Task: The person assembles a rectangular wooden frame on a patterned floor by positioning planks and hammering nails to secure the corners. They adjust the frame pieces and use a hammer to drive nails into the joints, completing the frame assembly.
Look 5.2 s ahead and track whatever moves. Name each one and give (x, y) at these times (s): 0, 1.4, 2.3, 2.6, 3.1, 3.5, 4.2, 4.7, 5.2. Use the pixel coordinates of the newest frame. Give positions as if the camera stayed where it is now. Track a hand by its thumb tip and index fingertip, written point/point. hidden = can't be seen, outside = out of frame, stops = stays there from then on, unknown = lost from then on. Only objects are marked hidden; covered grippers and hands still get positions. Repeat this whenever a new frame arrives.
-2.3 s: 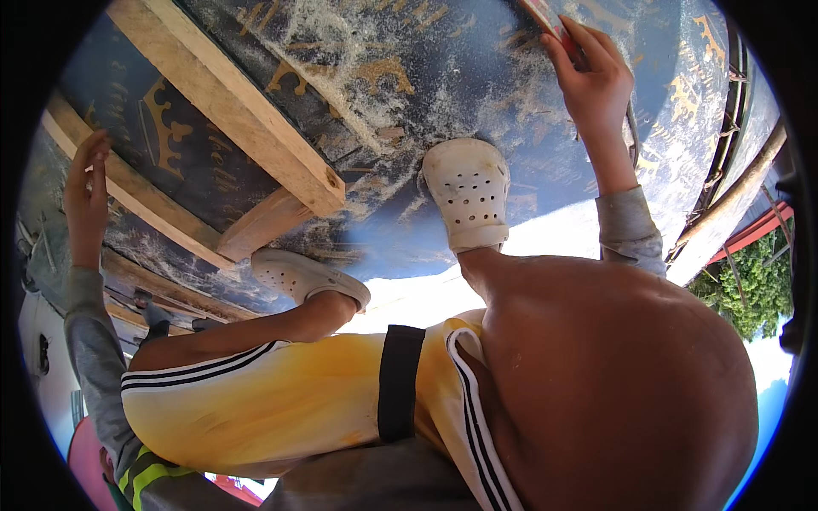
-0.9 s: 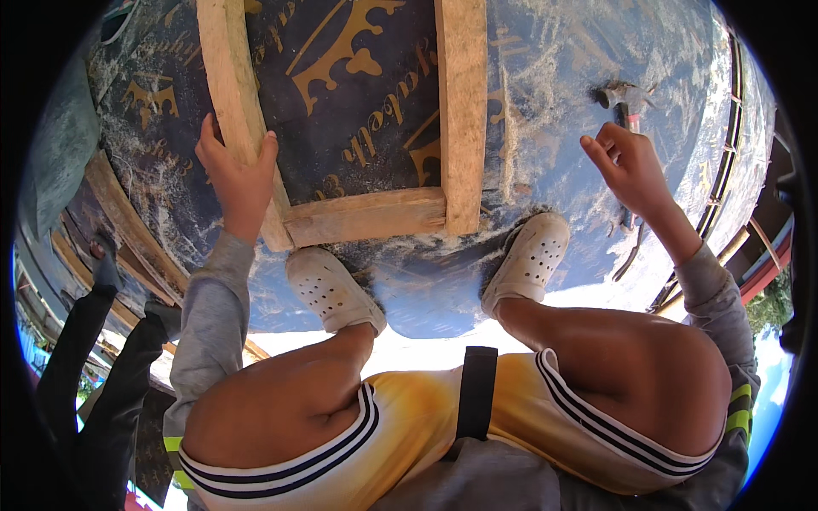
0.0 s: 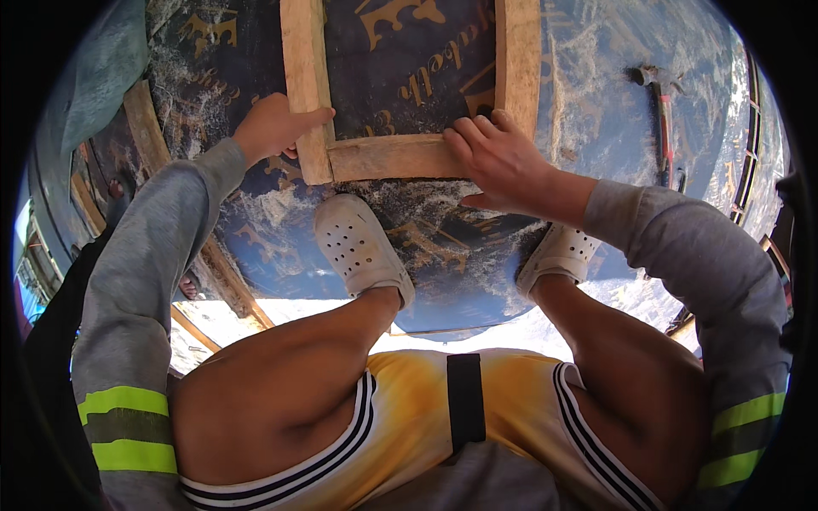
wooden frame with plywood backing: (409, 57) outside outside outside stops
left hand: (328, 118)/(304, 123) (314, 13)/outside (347, 26)/(304, 26) (382, 37)/(342, 40) (308, 13)/(312, 6) (389, 44)/(392, 25) (386, 48)/(381, 37) stops
right hand: (469, 172)/(463, 134) (588, 16)/(598, 17) (502, 8)/outside (535, 32)/(565, 13) (553, 0)/outside (532, 39)/(514, 23) (530, 45)/(513, 27) stops

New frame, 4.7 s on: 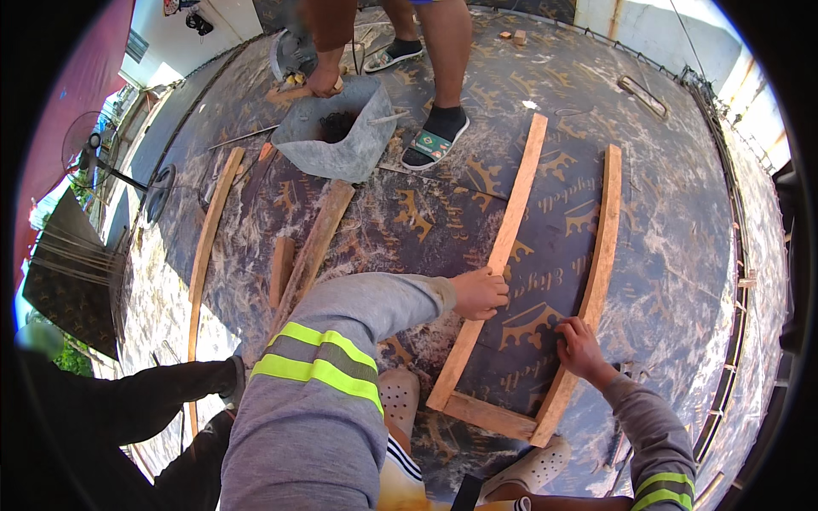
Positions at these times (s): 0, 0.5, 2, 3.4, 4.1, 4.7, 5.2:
left hand: (491, 314)/(495, 306) (491, 314)/(494, 306) (491, 324)/(515, 312) (489, 315)/(513, 300) (496, 328)/(522, 318) stops
right hand: (563, 344)/(560, 331) (564, 343)/(559, 332) (539, 375)/(546, 370) (541, 473)/(542, 472) (530, 483)/(547, 477) stops

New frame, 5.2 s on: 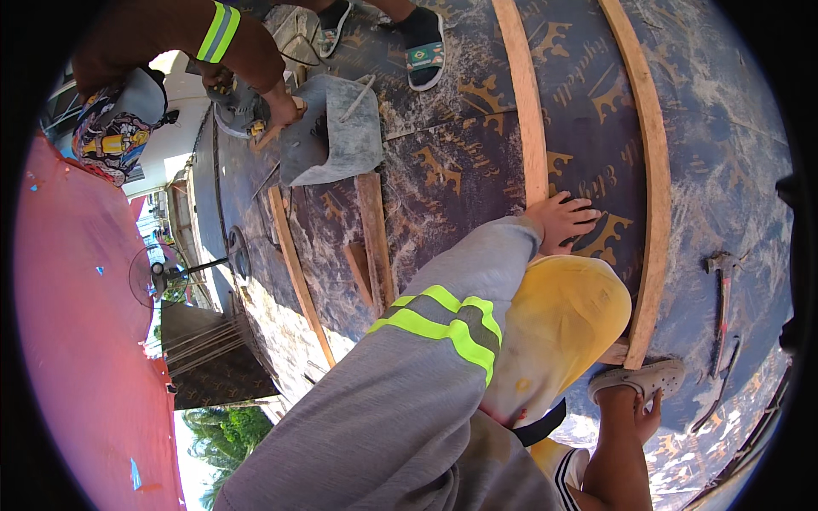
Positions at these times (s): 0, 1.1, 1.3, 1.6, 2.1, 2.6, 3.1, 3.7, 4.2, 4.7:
left hand: (571, 246)/(593, 226) (552, 218)/(569, 205) (547, 220)/(564, 202) (561, 231)/(579, 213) (563, 246)/(584, 226) (570, 244)/(593, 226) (573, 242)/(596, 224) (570, 242)/(594, 225) (570, 242)/(594, 225) (575, 247)/(595, 227)
right hand: (642, 396)/(661, 388) (622, 382)/(647, 378) (624, 378)/(648, 372) (627, 388)/(651, 383) (635, 394)/(656, 387) (640, 390)/(661, 384) stops

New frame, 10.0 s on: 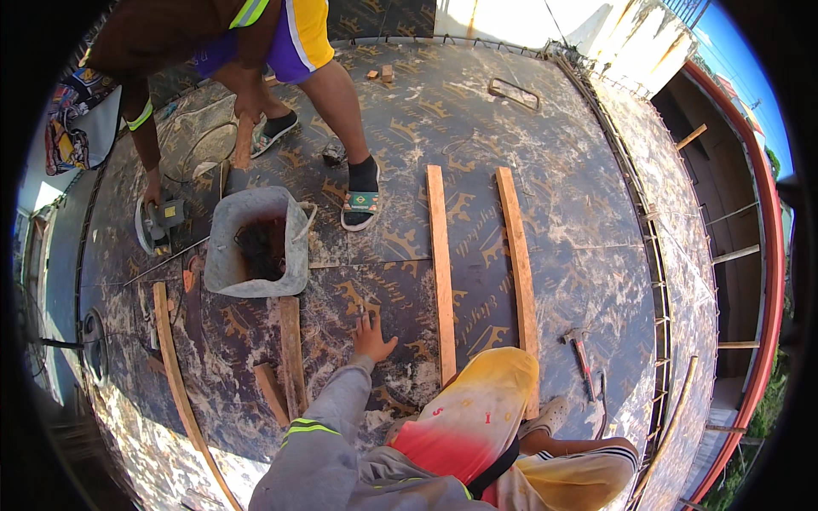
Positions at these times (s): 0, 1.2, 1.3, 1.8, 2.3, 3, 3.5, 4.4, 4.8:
claw hammer with red handle: (583, 362) hidden hidden (580, 270) (572, 222) (572, 218) (527, 193) (458, 146) (497, 191)
wooden frame with plywood backing: (483, 281) (483, 281) (483, 281) (483, 281) (483, 281) (483, 281) (483, 281) (470, 236) (463, 222)
short wooden crosspiece: (243, 141) (243, 141) (243, 141) (455, 192) (467, 189) (471, 170) stops
left hand: (397, 338)/(382, 312) (422, 256)/(421, 245) (457, 235)/(458, 221) (462, 199)/(469, 169) (465, 191)/(471, 174) (472, 192)/(479, 174) (419, 173)/(413, 158) (441, 196)/(418, 179) (418, 191)/(413, 183)
right hand: (560, 433)/(572, 428) (567, 355)/(578, 329) (571, 353)/(592, 331) (574, 274)/(590, 262) (561, 229)/(565, 222) (578, 235)/(582, 236) (541, 210)/(526, 194) (471, 152)/(452, 146) (524, 193)/(502, 190)

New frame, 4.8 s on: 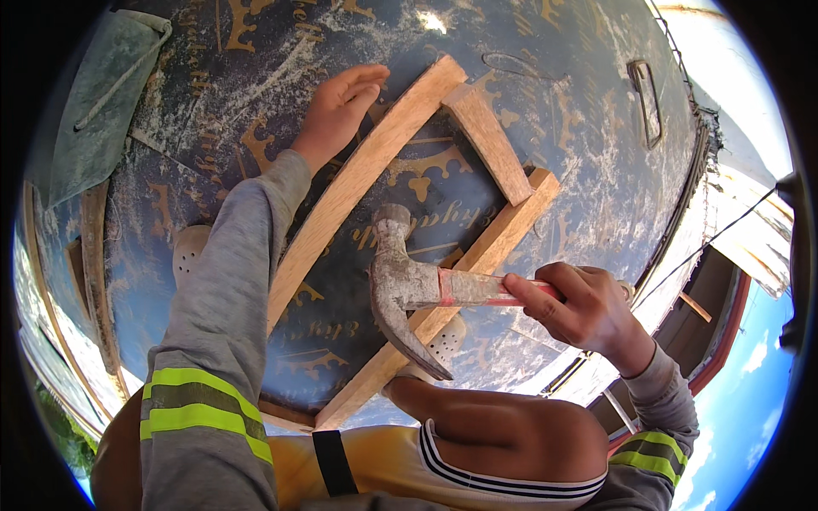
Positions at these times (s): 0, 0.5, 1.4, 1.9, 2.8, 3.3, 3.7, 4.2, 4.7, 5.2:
claw hammer with red handle: (492, 290) (458, 292) (464, 287) (504, 280) (543, 249) (536, 259) stops
wooden frame with plywood backing: (383, 243) (425, 247) (469, 243) (452, 247) (439, 240) (438, 237) (458, 243) (447, 238) (459, 245) (469, 246)
short wooden crosspiece: (489, 143) (504, 154) (578, 181) (578, 181) (578, 181) (578, 181) (578, 181) (537, 160) (526, 152) (501, 120)
left hand: (380, 91)/(389, 68) (442, 121)/(497, 100) (521, 118)/(513, 130) (508, 126)/(497, 126) (485, 95)/(484, 117) (485, 88)/(481, 95) (505, 104)/(498, 113) (458, 112)/(490, 103) (502, 110)/(485, 118) (498, 74)/(499, 93)
right hand: (530, 303)/(505, 279) (479, 313)/(470, 284) (469, 316)/(474, 282) (500, 313)/(519, 280) (546, 262)/(544, 237) (539, 258)/(529, 245) (544, 252)/(535, 236) (540, 258)/(529, 240) stops

